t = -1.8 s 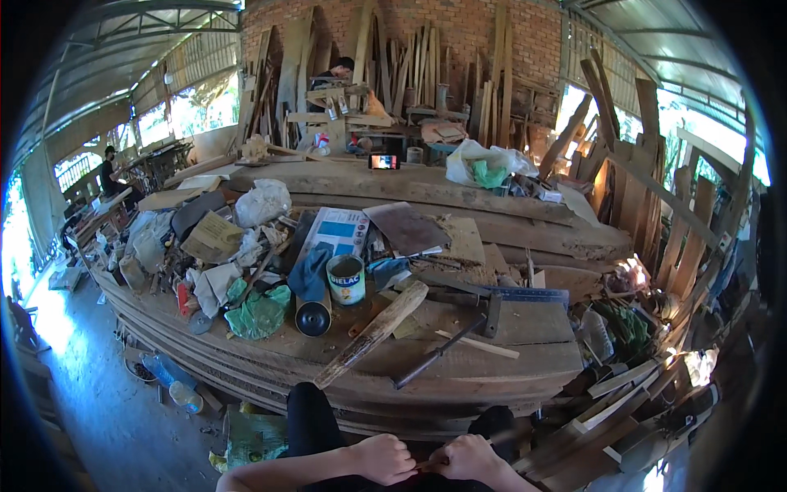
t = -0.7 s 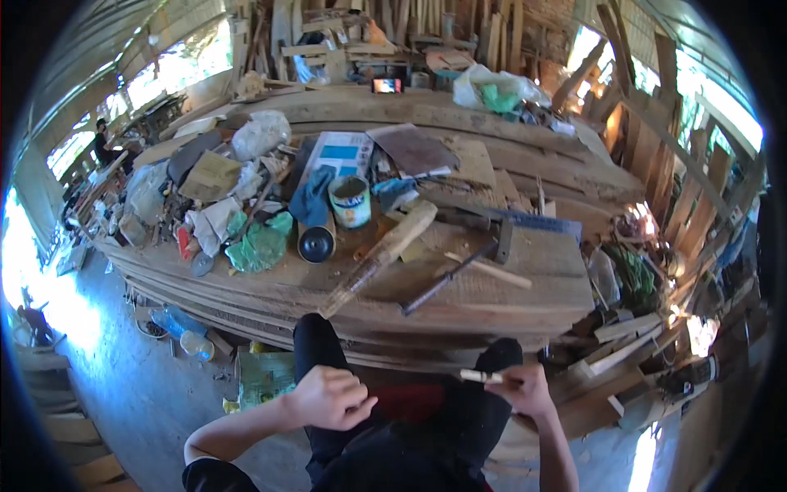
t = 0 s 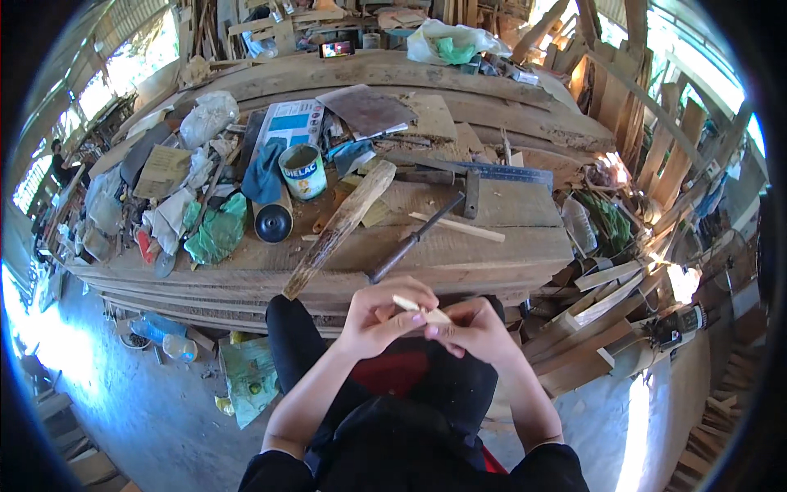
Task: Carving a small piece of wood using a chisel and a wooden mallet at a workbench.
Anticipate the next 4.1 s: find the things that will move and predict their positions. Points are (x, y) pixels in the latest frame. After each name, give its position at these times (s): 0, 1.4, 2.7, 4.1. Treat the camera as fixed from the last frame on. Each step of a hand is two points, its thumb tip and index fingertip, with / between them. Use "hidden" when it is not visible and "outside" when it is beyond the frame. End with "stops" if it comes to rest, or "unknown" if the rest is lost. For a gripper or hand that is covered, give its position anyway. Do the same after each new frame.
chisel with dark wooden handle: (416, 236) (416, 236) (361, 245) (356, 292)
thin pale tapered wooden stick: (422, 311) (398, 337) (444, 266) (448, 271)
flat pale wooden strip: (459, 226) (459, 226) (470, 223) (507, 231)
left hand: (423, 321)/(431, 304) (414, 344)/(412, 348) (309, 255)/(305, 250) (363, 319)/(352, 317)
right hand: (430, 331)/(433, 338) (428, 316)/(416, 302) (436, 218)/(440, 220) (420, 221)/(429, 223)

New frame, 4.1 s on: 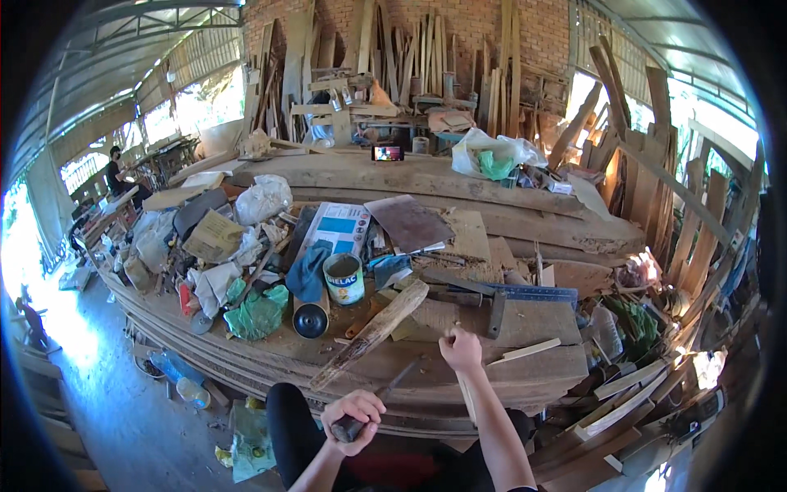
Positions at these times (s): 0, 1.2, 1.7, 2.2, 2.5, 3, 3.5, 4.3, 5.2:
chisel with dark wooden handle: (374, 400) (396, 417) (411, 319) (410, 319) (432, 311) (462, 305) (462, 304) (462, 300) (479, 307)
thin pale tapered wooden stick: (464, 386) (447, 378) stops
left hand: (376, 422)/(366, 419) (417, 429)/(411, 419) (416, 291)/(409, 293) (411, 301)/(408, 304) (433, 296)/(420, 308) (470, 298)/(465, 305) (473, 298)/(467, 303) (479, 274)/(468, 285) (500, 289)/(487, 297)
right hand: (445, 338)/(453, 340) (446, 336)/(454, 339) (456, 340)/(456, 337) (470, 341)/(469, 335) (466, 343)/(463, 339) (469, 343)/(468, 337) (470, 343)/(468, 338) (472, 343)/(471, 339) (476, 340)/(476, 336)

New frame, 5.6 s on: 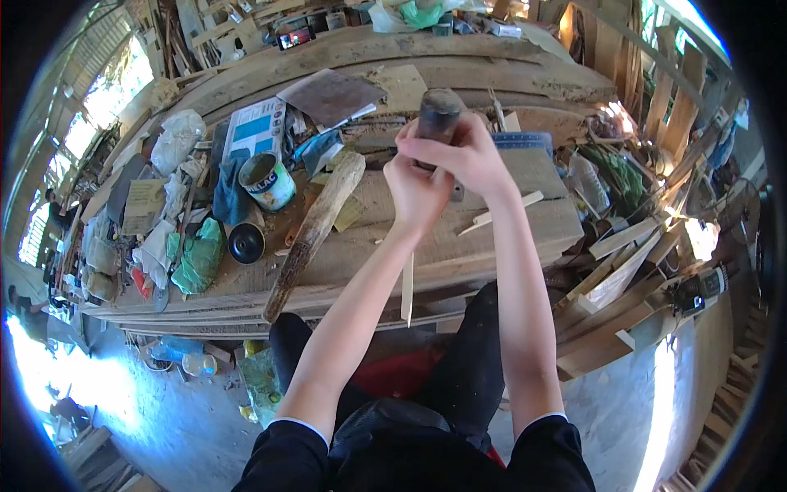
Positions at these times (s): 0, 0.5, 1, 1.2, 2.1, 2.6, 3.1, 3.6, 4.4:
chisel with dark wooden handle: (429, 157) (417, 155) (422, 160) (413, 150) (409, 155) (410, 156) (415, 158) (439, 171) (468, 268)
rough wooden club mallet: (314, 234) (314, 234) (310, 219) (282, 173) (141, 130) (128, 101) (251, 119) (357, 224) (330, 243)
left hand: (446, 151)/(438, 139) (366, 216)/(355, 175) (329, 224)/(304, 209) (297, 179)/(279, 171) outside outside (321, 119)/(291, 77) (365, 235)/(346, 218) (413, 300)/(417, 304)
right hand: (417, 141)/(419, 136) (386, 134)/(391, 136) (391, 132)/(404, 141) (379, 132)/(394, 138) (375, 140)/(382, 136) (376, 135)/(391, 143) (387, 144)/(400, 147) (428, 142)/(443, 144) (509, 272)/(510, 284)

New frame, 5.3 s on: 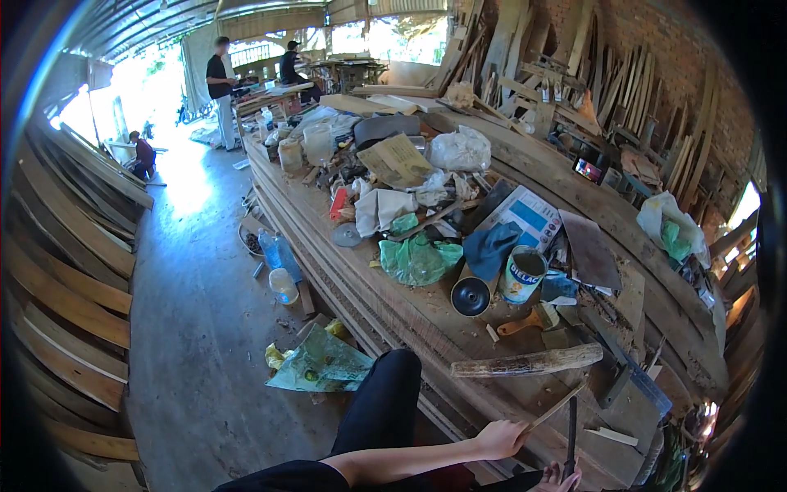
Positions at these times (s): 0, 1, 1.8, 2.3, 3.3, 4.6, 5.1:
chisel with dark wooden handle: (571, 455) (564, 460) (560, 438) (557, 434) (580, 438) (601, 409) (601, 409)
thin pale tapered wooden stick: (551, 411) (537, 402) (537, 402) (537, 402) (502, 429) (511, 444) (469, 446)
left hand: (526, 435)/(522, 431) (532, 397)/(527, 376) (468, 403)/(482, 376) (562, 373)/(552, 361) (463, 444)/(464, 449) (464, 459)/(458, 462) (467, 458)/(477, 449)
right hand: (575, 473)/(581, 464) (578, 474)/(569, 475) (566, 472)/(564, 468) (564, 473)/(566, 469) (592, 450)/(581, 440) (517, 449)/(524, 445) (459, 461)/(460, 459)

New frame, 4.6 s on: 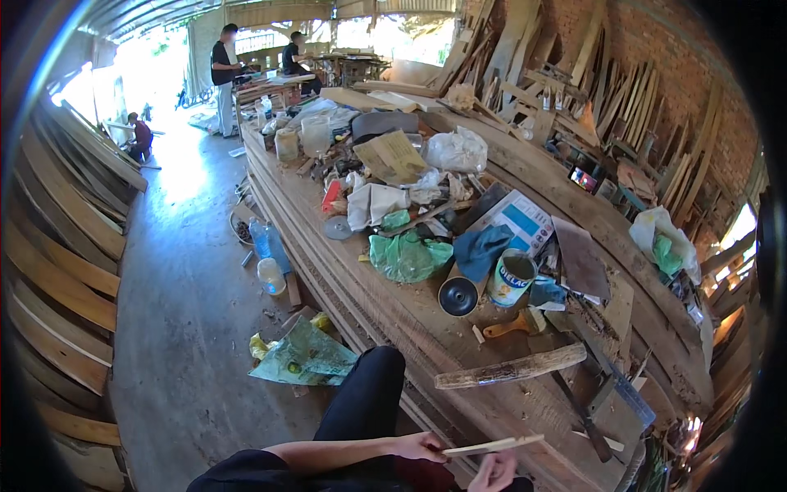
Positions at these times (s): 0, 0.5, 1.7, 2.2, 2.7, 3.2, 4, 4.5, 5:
thin pale tapered wooden stick: (492, 446) (450, 447) (458, 450) (463, 457) (487, 471) (563, 471) (489, 469) stops
narrow pale wood sliver: hidden hidden hidden hidden (403, 405) (450, 308) (468, 334) stops
left hand: (444, 460)/(439, 462) (448, 459)/(458, 450) (444, 456)/(446, 449) (445, 464)/(446, 458) (411, 407)/(414, 401) (438, 330)/(431, 306) (457, 476)/outside (452, 487)/(442, 489) (451, 487)/(441, 490)
right hand: (498, 453)/(506, 448) (439, 461)/(441, 459) (451, 455)/(450, 458) (452, 457)/(456, 458) (523, 477)/(523, 479) (562, 473)/(563, 466) (499, 464)/(502, 460) (515, 464)/(507, 460) (508, 461)/(502, 457)

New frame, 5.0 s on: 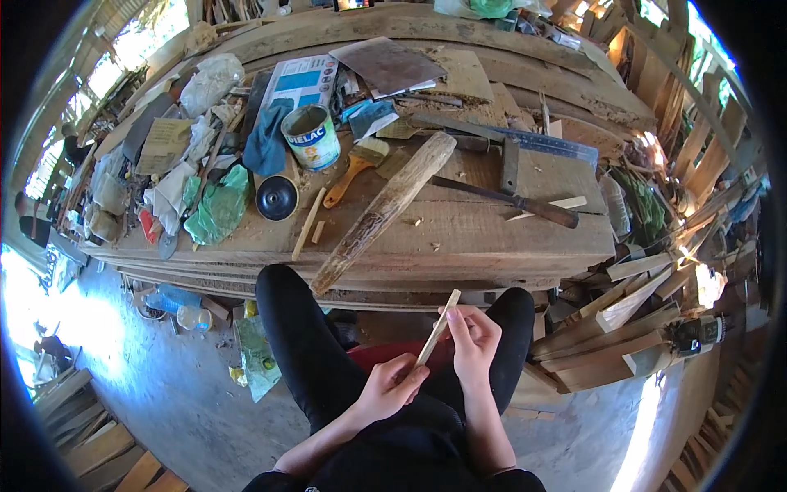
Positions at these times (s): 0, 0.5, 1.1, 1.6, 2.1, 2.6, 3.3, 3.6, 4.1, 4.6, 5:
thin pale tapered wooden stick: (437, 332) (436, 327) (433, 321) (436, 326) (435, 338) (436, 330) (425, 333) (423, 326) (417, 326) (414, 318) (420, 317)
left hand: (426, 372)/(423, 379) (414, 364)/(419, 363) (404, 357)/(403, 342) (407, 361)/(407, 348) (418, 373)/(420, 370) (410, 363)/(416, 362) (405, 360)/(402, 352) (402, 359)/(398, 351) (400, 358)/(397, 351) (398, 357)/(401, 350) (402, 357)/(404, 351)
right hand: (452, 311)/(443, 310) (458, 305)/(455, 297) (463, 298)/(459, 293) (462, 301)/(459, 296) (461, 302)/(454, 304) (464, 302)/(452, 300) (453, 305)/(456, 287) (441, 312)/(446, 291) (434, 314)/(436, 300) (431, 316)/(426, 309) (429, 316)/(426, 315)

